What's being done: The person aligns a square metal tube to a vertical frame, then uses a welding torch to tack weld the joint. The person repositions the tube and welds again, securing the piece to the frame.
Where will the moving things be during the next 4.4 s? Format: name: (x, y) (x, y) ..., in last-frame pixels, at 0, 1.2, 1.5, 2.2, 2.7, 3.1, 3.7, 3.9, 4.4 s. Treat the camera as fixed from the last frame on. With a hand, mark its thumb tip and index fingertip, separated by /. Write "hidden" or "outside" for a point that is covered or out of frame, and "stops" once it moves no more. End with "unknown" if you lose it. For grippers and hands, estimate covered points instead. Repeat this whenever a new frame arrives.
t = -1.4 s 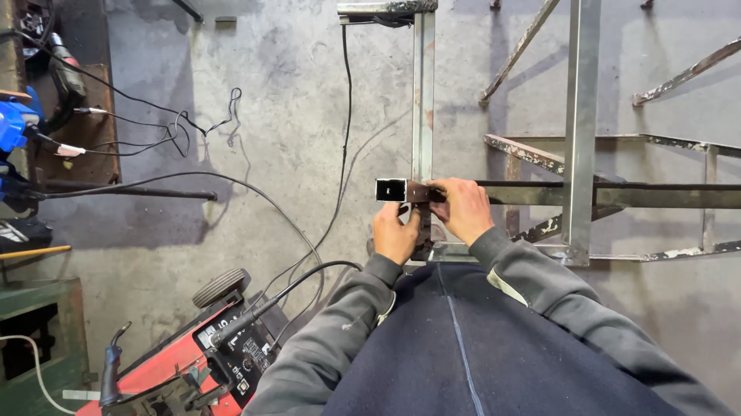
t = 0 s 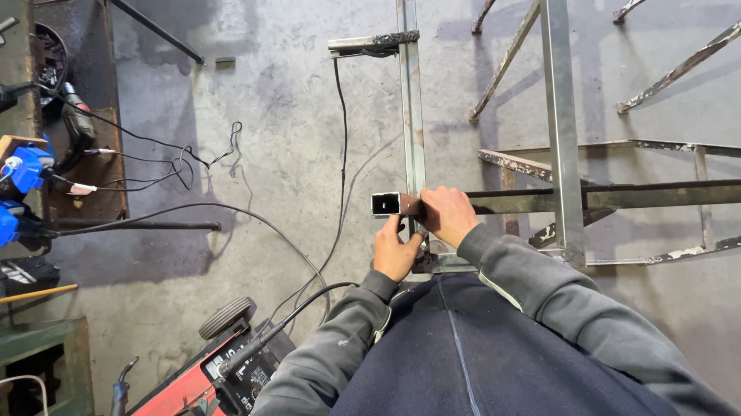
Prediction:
square steel tube with two holes: (394, 205) (462, 194) (458, 200) (456, 204) (459, 204) (458, 207) (461, 232) (463, 241) (466, 250)
left hand: (420, 236)/(409, 209) (429, 223)/(444, 193) (403, 219)/(393, 195) (421, 238)/(403, 204) (416, 241)/(405, 209) (418, 248)/(404, 208) (417, 274)/(407, 231) (417, 280)/(408, 238) (418, 286)/(410, 244)
right hand: (428, 213)/(426, 200) (432, 222)/(432, 197) (422, 225)/(418, 203) (417, 226)/(417, 203) (417, 223)/(417, 202) (419, 226)/(416, 203) (418, 244)/(416, 222) (421, 249)/(419, 230) (422, 255)/(420, 235)

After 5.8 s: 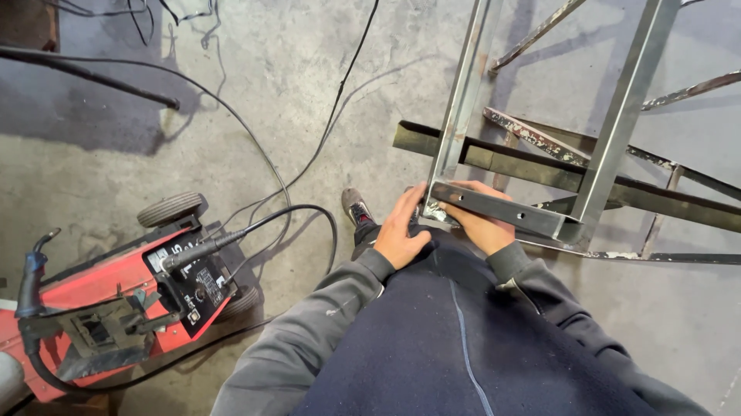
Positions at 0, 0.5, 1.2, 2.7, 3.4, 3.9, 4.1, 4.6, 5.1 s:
square steel tube with two holes: (507, 211) (511, 214) (508, 214) (539, 208) (491, 223) (493, 234) (492, 235) (482, 250) (485, 246)
left hand: (425, 235)/(426, 184) (425, 230)/(433, 185) (416, 243)/(427, 190) (414, 234)/(443, 182) (423, 212)/(429, 184) (428, 202)/(436, 182) (427, 200)/(435, 182) (423, 193)/(433, 178) (424, 193)/(433, 176)
right hand: (443, 209)/(448, 185) (445, 208)/(454, 185) (448, 208)/(454, 187) (470, 192)/(484, 175) (438, 212)/(444, 189) (437, 205)/(445, 188) (455, 192)/(454, 189) (452, 222)/(445, 197) (448, 211)/(445, 192)

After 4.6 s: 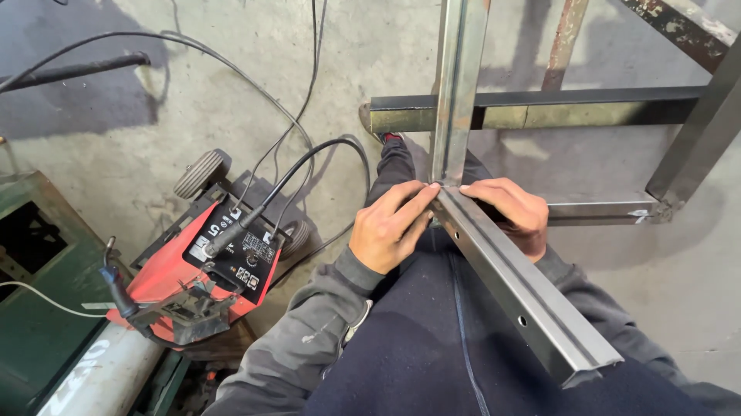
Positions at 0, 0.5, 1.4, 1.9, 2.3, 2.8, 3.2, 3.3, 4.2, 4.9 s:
square steel tube with two holes: (519, 283) (522, 283) (517, 270) (524, 265) (520, 254) (519, 252) (522, 254) (526, 250) (527, 231) (531, 221)
left hand: (428, 207)/(437, 187) (430, 207)/(437, 185) (428, 211)/(426, 181) (447, 240)/(420, 201) (444, 236)/(418, 200) (444, 235)/(416, 200) (444, 239)/(420, 205) (443, 242)/(418, 208) (448, 249)/(425, 201) (448, 244)/(431, 194)
right hand: (474, 243)/(464, 192) (465, 232)/(461, 191) (450, 225)/(450, 190) (446, 231)/(443, 195) (436, 228)/(441, 193) (445, 244)/(437, 210) (439, 243)/(443, 207) (446, 232)/(446, 204) (451, 224)/(447, 195) (459, 212)/(457, 183)

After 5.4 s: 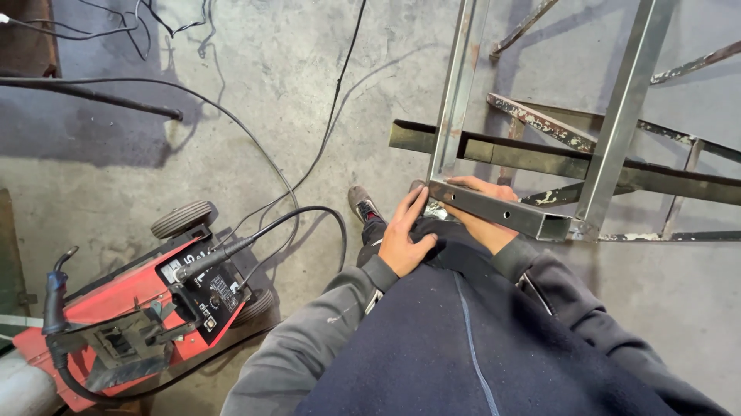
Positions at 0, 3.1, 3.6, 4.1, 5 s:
square steel tube with two holes: (499, 210) hidden (483, 193) (528, 177) (530, 191)
small dark metal piece: hidden (175, 303) hidden hidden (370, 160)
left hand: (437, 242)/(431, 191) (189, 295)/(184, 299) (201, 281)/(200, 282) (188, 286)/(172, 281) (373, 173)/(372, 155)

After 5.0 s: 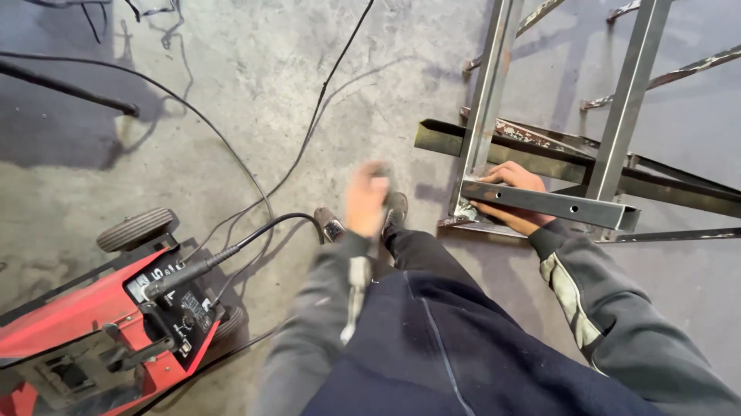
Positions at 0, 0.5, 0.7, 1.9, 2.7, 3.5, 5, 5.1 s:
square steel tube with two holes: (548, 205) (526, 207) (528, 209) (521, 214) (517, 210) (511, 220) (510, 212) (511, 212)
left hand: (385, 186)/(382, 167) (442, 169)/(440, 168) (447, 169)/(447, 184) (440, 171)/(444, 188) (438, 171)/(446, 183) (465, 163)/(457, 177) (436, 172)/(439, 180) (440, 171)/(443, 180)

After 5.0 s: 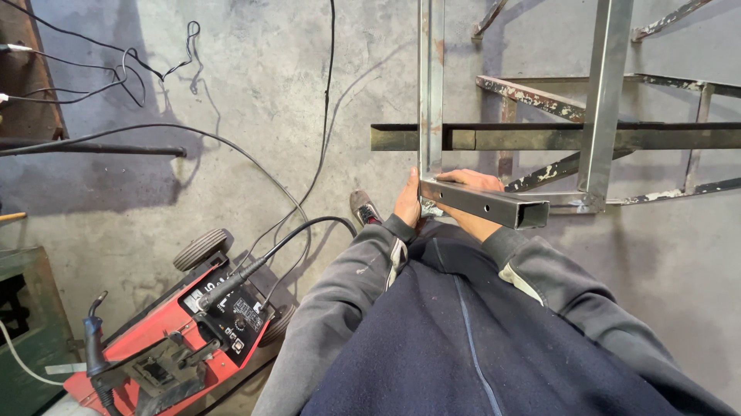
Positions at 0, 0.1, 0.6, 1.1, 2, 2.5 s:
left hand: (414, 170)/(428, 173) (416, 169)/(431, 173) (415, 169)/(429, 172) (413, 171)/(432, 173) (420, 166)/(429, 173) (391, 174)/(409, 183)

